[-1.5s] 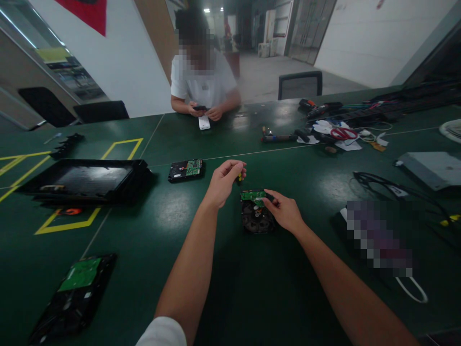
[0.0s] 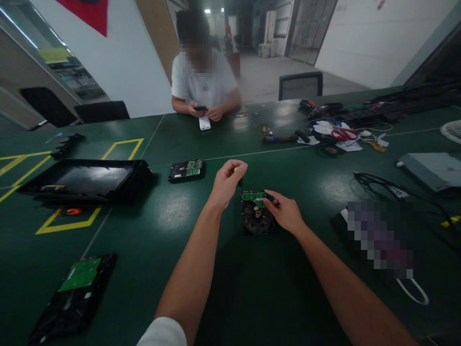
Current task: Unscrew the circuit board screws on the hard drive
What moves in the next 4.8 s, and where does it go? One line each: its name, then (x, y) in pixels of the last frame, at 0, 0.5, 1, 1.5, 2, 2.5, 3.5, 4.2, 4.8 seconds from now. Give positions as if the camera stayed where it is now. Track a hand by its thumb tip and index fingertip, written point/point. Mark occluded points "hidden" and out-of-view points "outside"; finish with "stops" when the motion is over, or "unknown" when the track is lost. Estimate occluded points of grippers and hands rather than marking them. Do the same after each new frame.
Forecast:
left hand: (245, 165)/(246, 167) (243, 164)/(245, 168) (237, 164)/(244, 167) (246, 166)/(252, 167) (240, 166)/(244, 168) (234, 164)/(241, 166) (245, 166)/(246, 165) (236, 166)/(243, 166) (243, 164)/(239, 166)

